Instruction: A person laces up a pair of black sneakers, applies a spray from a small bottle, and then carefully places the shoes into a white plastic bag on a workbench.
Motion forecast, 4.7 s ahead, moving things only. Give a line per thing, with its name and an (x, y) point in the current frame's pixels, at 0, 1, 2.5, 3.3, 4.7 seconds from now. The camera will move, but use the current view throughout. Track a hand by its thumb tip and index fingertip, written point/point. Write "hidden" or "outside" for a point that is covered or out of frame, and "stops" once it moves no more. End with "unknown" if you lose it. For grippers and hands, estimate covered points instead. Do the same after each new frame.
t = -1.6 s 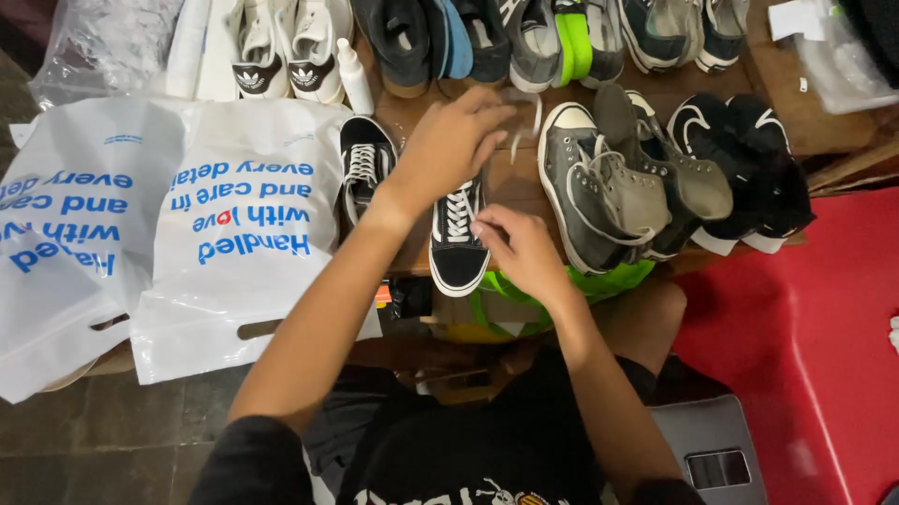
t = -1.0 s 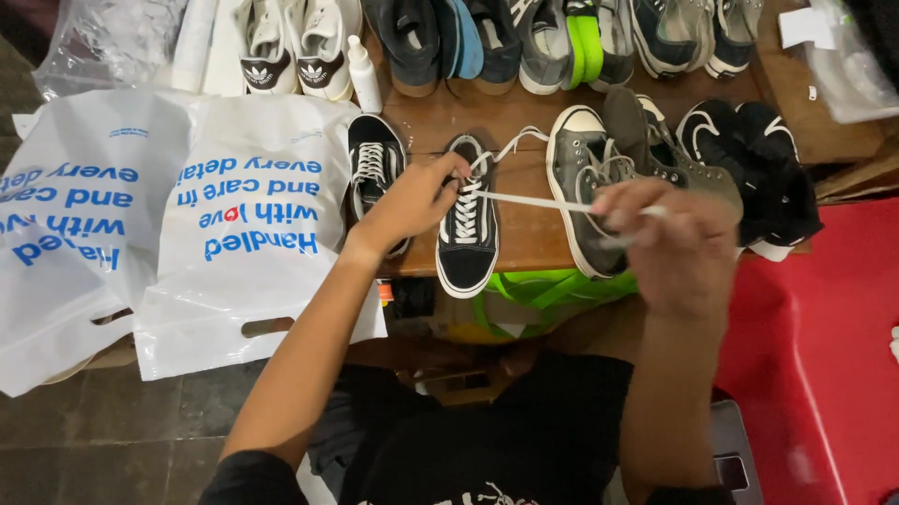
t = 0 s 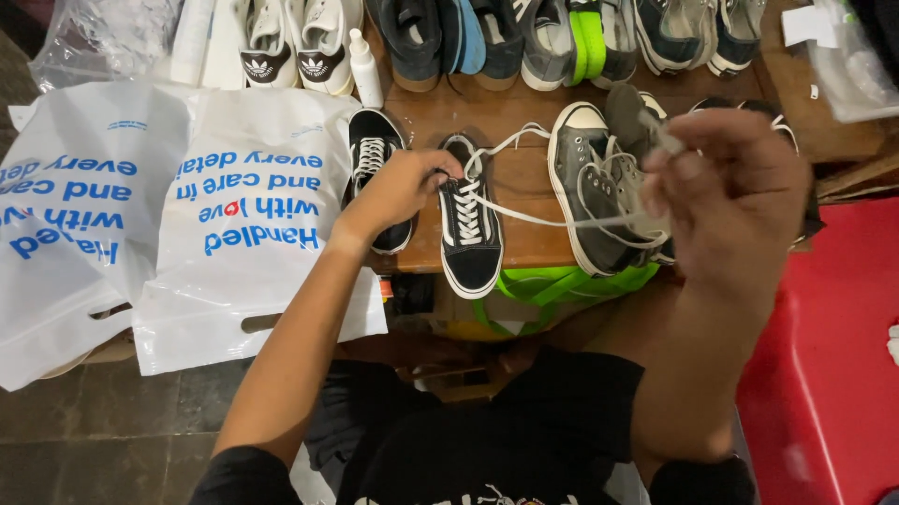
left hand: (438, 178)/(463, 177) (471, 157)/(477, 165) (452, 183)/(449, 187) (446, 190)/(441, 193) (450, 191)/(448, 190)
right hand: (671, 149)/(676, 131) (491, 151)/(470, 146) (459, 175)/(454, 183) (455, 182)/(449, 195) (460, 176)/(455, 160)

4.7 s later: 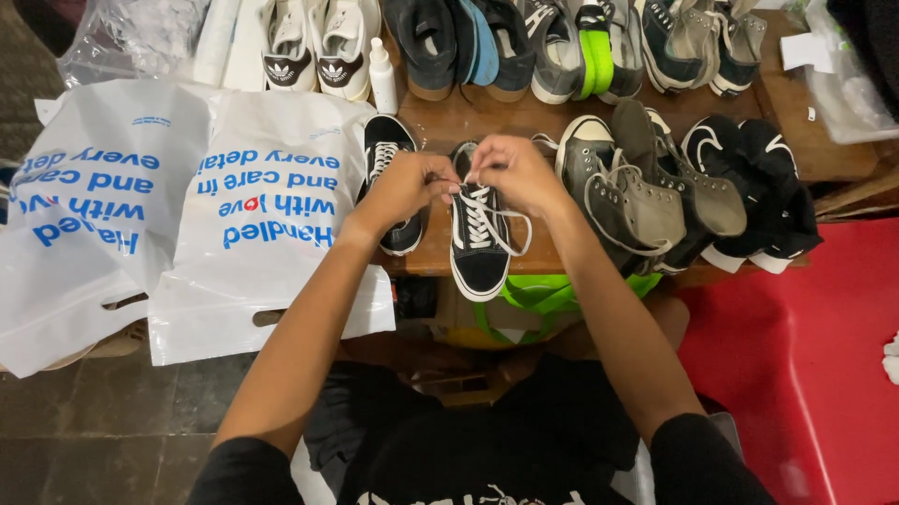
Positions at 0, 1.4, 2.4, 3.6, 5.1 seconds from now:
black sneaker with white laces: (478, 229) (477, 228) (479, 230) (478, 232) (510, 209)
left hand: (462, 194)/(460, 193) (458, 188)/(458, 192) (476, 192)/(472, 183) (501, 219)/(469, 183) (511, 180)/(526, 180)
right hand: (472, 181)/(468, 165) (547, 86)/(537, 94) (484, 173)/(478, 168) (503, 178)/(498, 171) (539, 166)/(536, 161)

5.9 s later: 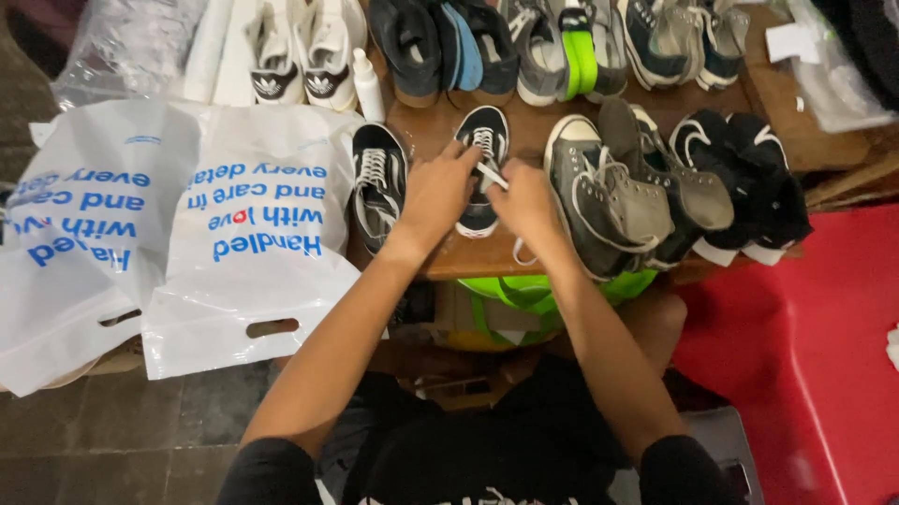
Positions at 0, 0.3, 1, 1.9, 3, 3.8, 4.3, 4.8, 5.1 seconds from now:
black sneaker with white laces: (482, 166) (474, 176) stops
left hand: (469, 181)/(478, 158) (451, 180)/(467, 155) (456, 184)/(468, 164) (456, 184)/(465, 169) (451, 228)/(444, 225) (455, 195)/(458, 196) (452, 195)/(456, 199) (466, 189)/(469, 186) (466, 190)/(466, 195)
right hand: (493, 184)/(503, 178) (487, 197)/(495, 195) (502, 111)/(486, 128) (470, 200)/(466, 202) (492, 231)/(475, 216) (473, 204)/(477, 193) (481, 186)/(480, 191) (484, 179)/(481, 172) (485, 181)/(478, 184)

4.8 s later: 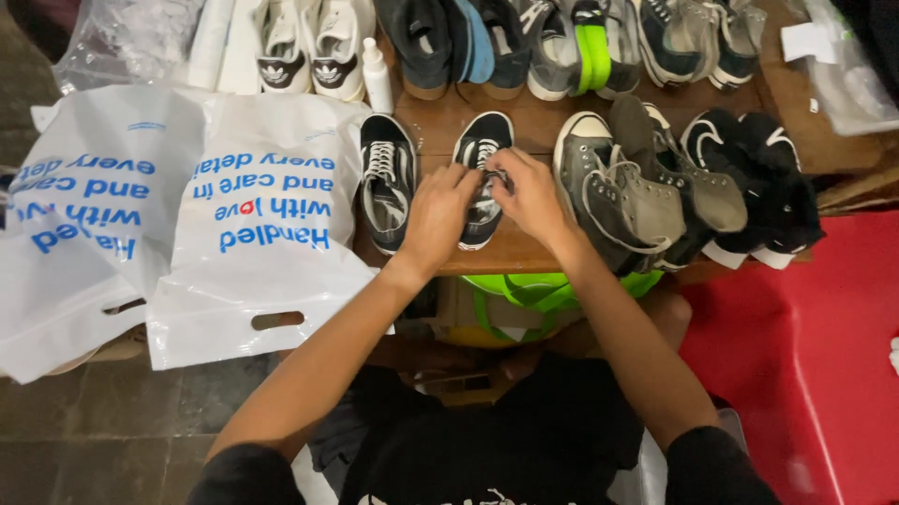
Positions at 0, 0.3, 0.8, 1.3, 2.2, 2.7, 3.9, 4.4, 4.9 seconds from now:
black sneaker with white laces: (482, 177) (483, 175) (483, 177) (483, 171) (480, 175) (480, 172) (483, 223) (427, 164) (437, 170)
black sneaker with white laces: (386, 181) (386, 181) (386, 181) (386, 181) (386, 181) (386, 181) (511, 135) (495, 160) (491, 166)
left hand: (475, 186)/(478, 183) (475, 187)/(475, 192) (458, 208)/(470, 213) (479, 192)/(482, 203) (475, 168)/(473, 163) (476, 195)/(458, 163) (445, 206)/(460, 193) (427, 200)/(413, 173) (427, 202)/(422, 171)
right hand: (493, 176)/(491, 169) (495, 178)/(488, 181) (491, 175)/(491, 167) (492, 176)/(489, 167) (494, 184)/(491, 163) (491, 175)/(495, 157) (507, 237)/(516, 219) (432, 239)/(439, 224) (479, 240)/(488, 222)

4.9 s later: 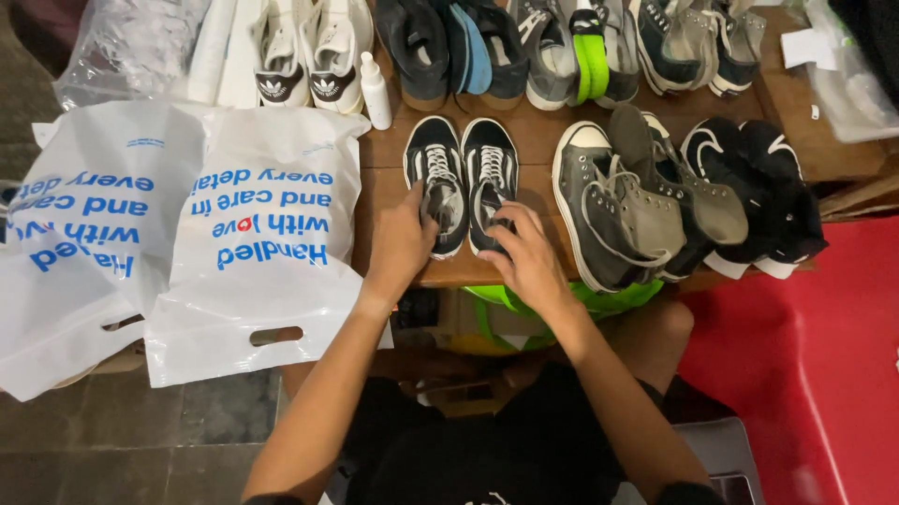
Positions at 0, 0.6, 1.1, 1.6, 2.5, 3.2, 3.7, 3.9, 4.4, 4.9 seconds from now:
black sneaker with white laces: (437, 182) (438, 181) (433, 171) (434, 162) (428, 169) (430, 163) (432, 176) (435, 176) (435, 169) (440, 188)
small white spray bottle: (375, 93) (375, 93) (375, 93) (375, 93) (375, 93) (441, 42) (573, 186) (580, 210) (586, 234) (585, 242)
left hand: (427, 215)/(421, 183) (439, 222)/(420, 176) (464, 199)/(451, 145) (465, 176)/(462, 157) (468, 182)/(459, 157) (466, 170)/(462, 152) (494, 202)/(509, 170) (497, 208)/(518, 171) (488, 166)/(508, 155) (443, 164)/(456, 150)
right hand: (479, 253)/(487, 235) (486, 223)/(499, 193) (491, 192)/(496, 173) (477, 168)/(474, 168) (381, 96)/(394, 54) (427, 45)/outside (558, 169)/(582, 107) (566, 198)/(593, 138) (568, 226)/(583, 174) (557, 247)/(580, 191)

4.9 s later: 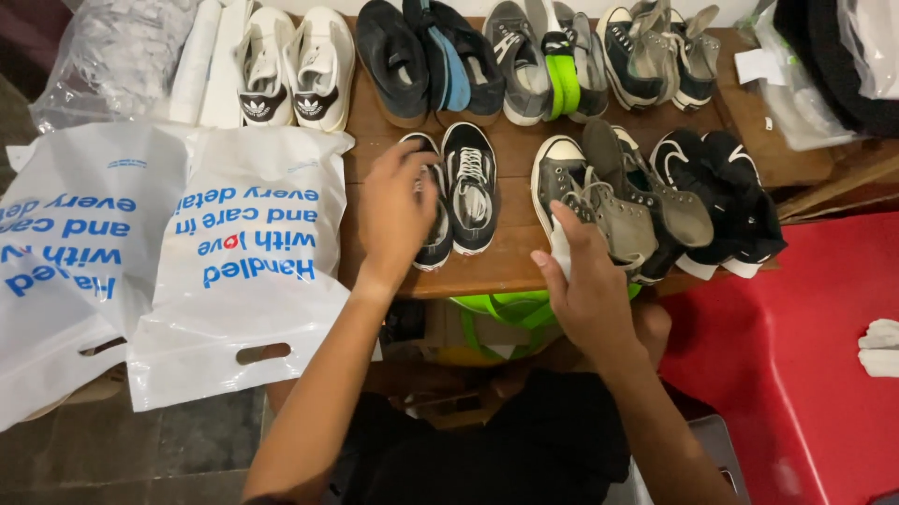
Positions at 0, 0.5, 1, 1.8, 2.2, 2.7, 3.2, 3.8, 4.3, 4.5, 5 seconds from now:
small white spray bottle: (560, 247) (544, 242) (521, 237) (357, 84) stops
left hand: (424, 178)/(436, 165) (367, 202)/(370, 189) (395, 228)/(385, 205) (442, 259)/(383, 207) (444, 256)/(386, 209) (420, 246)/(390, 168) (173, 110)/(180, 90) (112, 104)/(116, 98) (143, 106)/(128, 88) (126, 104)/(125, 107) (102, 85)/(88, 94)
right hand: (536, 253)/(553, 200) (517, 256)/(537, 202) (490, 254)/(515, 194) (337, 79)/(343, 55) (349, 99)/(353, 44) (395, 148)/(397, 101) (410, 216)/(409, 175) stops

